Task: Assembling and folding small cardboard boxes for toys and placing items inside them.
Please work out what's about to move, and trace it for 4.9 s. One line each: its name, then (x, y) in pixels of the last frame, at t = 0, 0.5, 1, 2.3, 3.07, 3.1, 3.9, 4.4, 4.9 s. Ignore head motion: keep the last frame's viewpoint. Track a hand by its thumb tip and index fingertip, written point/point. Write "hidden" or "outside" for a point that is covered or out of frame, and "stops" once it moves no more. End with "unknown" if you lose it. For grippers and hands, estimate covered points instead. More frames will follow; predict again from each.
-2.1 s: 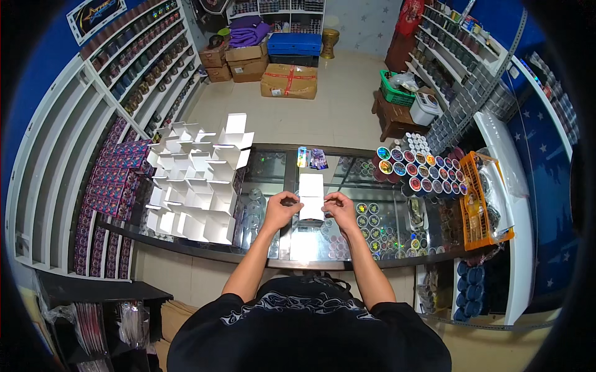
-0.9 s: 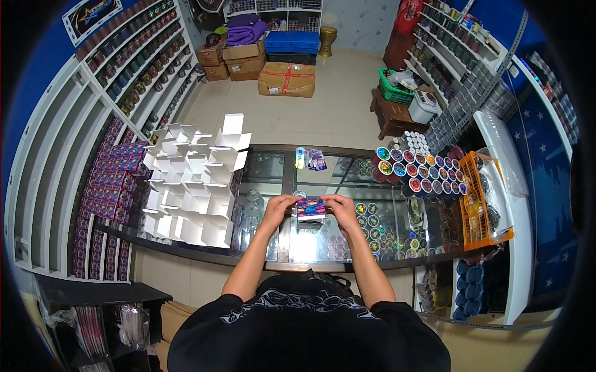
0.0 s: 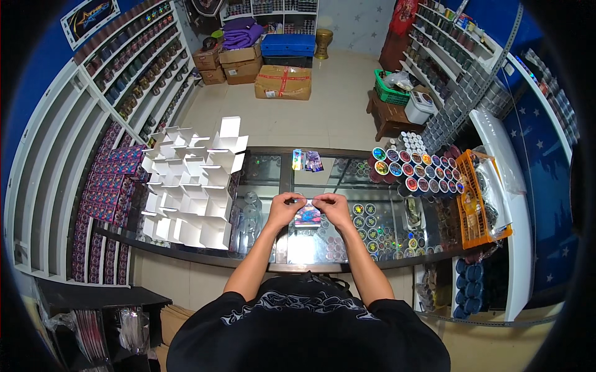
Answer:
right hand: (314, 203)/(314, 199) (313, 201)/(311, 200) (311, 202)/(309, 200) (309, 202)/(308, 199) (308, 200)/(307, 200) (309, 200)/(307, 199) (314, 200)/(314, 198) (315, 210)/(317, 206) (316, 218)/(317, 208)

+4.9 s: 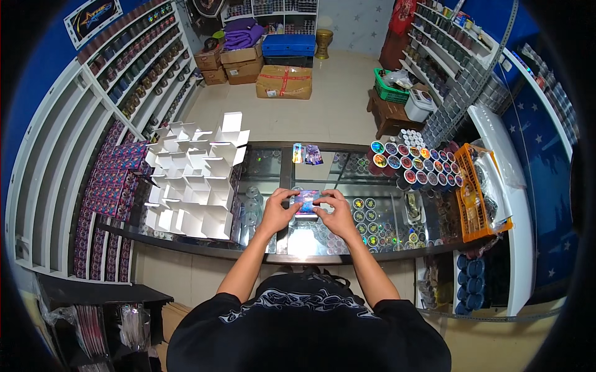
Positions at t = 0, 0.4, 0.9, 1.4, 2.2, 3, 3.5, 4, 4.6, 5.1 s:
left hand: (302, 204)/(299, 194) (301, 209)/(300, 206) (301, 218)/(302, 211) (301, 218)/(303, 212) (301, 218)/(303, 212) (298, 216)/(300, 211) stops
right hand: (316, 209)/(317, 200) (318, 214)/(316, 210) (317, 218)/(314, 212) (317, 216)/(317, 209) (314, 217)/(314, 213) (312, 216)/(312, 212) (312, 217)/(311, 213) (312, 217)/(310, 212) (318, 218)/(315, 211) (319, 216)/(317, 210)

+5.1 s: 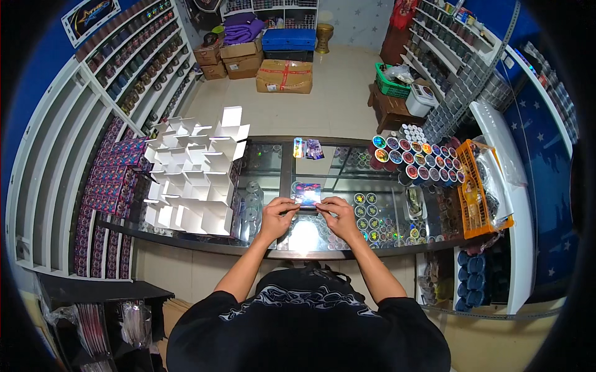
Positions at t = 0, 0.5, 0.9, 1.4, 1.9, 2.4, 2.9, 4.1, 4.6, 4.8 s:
colorful skull-print cardboard box: (307, 196) (307, 196) (308, 196) (309, 197) (308, 198) (308, 198) (307, 198) (306, 201) (309, 189) (292, 189)
left hand: (296, 210)/(298, 204) (296, 208)/(295, 201) (297, 209)/(296, 200) (297, 207)/(294, 197) (298, 209)/(294, 199) (297, 209)/(294, 192) (300, 204)/(298, 189) (297, 219)/(294, 190) (296, 215)/(289, 173) (276, 218)/(270, 177)
right hand: (320, 211)/(318, 205) (320, 209)/(321, 201) (320, 210)/(320, 202) (321, 209)/(324, 195) (320, 209)/(328, 192) (322, 208)/(324, 193) (316, 201)/(319, 193) (316, 218)/(319, 189) (322, 219)/(323, 177) (307, 225)/(310, 176)

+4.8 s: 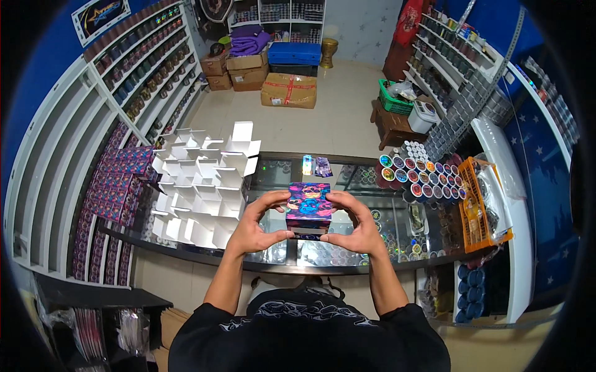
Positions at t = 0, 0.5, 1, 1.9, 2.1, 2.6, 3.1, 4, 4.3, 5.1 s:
colorful skull-print cardboard box: (309, 207) (226, 218) (192, 214) (119, 191) (118, 191) (107, 191) (97, 195) (133, 213) (138, 216) (144, 198)
left hand: (293, 236)/(288, 195) (210, 245)/(206, 202) (181, 241)/(174, 203) (114, 211)/(111, 181) (114, 212)/(110, 183) (104, 211)/(99, 185) (95, 209)/(92, 189) (124, 221)/(124, 215) (130, 224)/(130, 220) (136, 210)/(137, 201)
right hand: (323, 242)/(328, 195) (242, 254)/(246, 210) (209, 245)/(207, 207) (127, 215)/(127, 184) (124, 214)/(124, 184) (112, 212)/(112, 184) (104, 216)/(104, 192) (142, 228)/(140, 212) (148, 231)/(147, 214) (153, 212)/(157, 197)

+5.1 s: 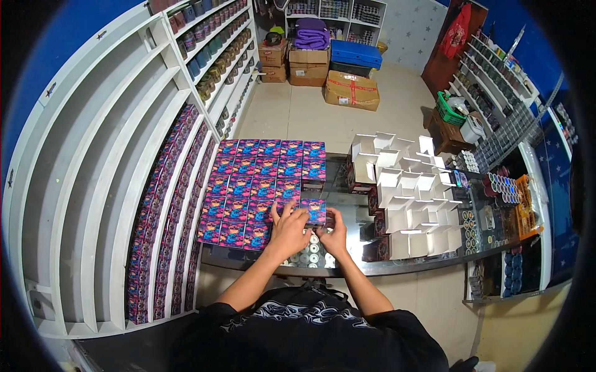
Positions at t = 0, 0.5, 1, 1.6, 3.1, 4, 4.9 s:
colorful skull-print cardboard box: (312, 213) (313, 194) stops
colorful skull-print box with open white flaps: (362, 172) (362, 172) (362, 172) (362, 172) (333, 240) (348, 245) (428, 221)
left hand: (309, 231)/(308, 218) (309, 216)/(307, 198) (309, 217)/(309, 198) (288, 226)/(286, 212) (325, 255)/(317, 230) (334, 265)/(328, 230) (418, 232)/(418, 221)
right hand: (317, 228)/(326, 209) (317, 211)/(325, 192) (320, 213)/(329, 192) (360, 189)/(361, 182) (342, 257)/(352, 227) (356, 264)/(362, 229) (446, 229)/(440, 212)

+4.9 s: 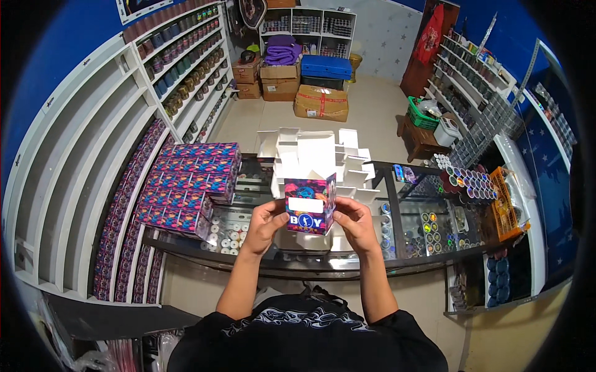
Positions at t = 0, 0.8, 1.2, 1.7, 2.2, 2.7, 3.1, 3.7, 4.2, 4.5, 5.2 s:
colorful skull-print box with open white flaps: (309, 205) (339, 208) (323, 206) (337, 207) (382, 209) (413, 208) (414, 209) (415, 212) (424, 209) (433, 214) (423, 217)
left hand: (287, 213)/(295, 204) (325, 228)/(323, 205) (307, 222)/(312, 208) (309, 217)/(320, 214) (376, 228)/(371, 207) (416, 226)/(409, 207) (414, 221)/(418, 214) (418, 229)/(410, 205) (426, 222)/(424, 211) (430, 219)/(432, 211) (428, 235)/(419, 208)
right hand: (334, 215)/(330, 197) (354, 229)/(355, 200) (354, 220)/(349, 200) (359, 228)/(346, 207) (407, 225)/(400, 202) (438, 209)/(431, 199) (446, 215)/(432, 202) (439, 226)/(430, 206) (455, 217)/(449, 203) (460, 226)/(450, 203) (439, 236)/(437, 207)

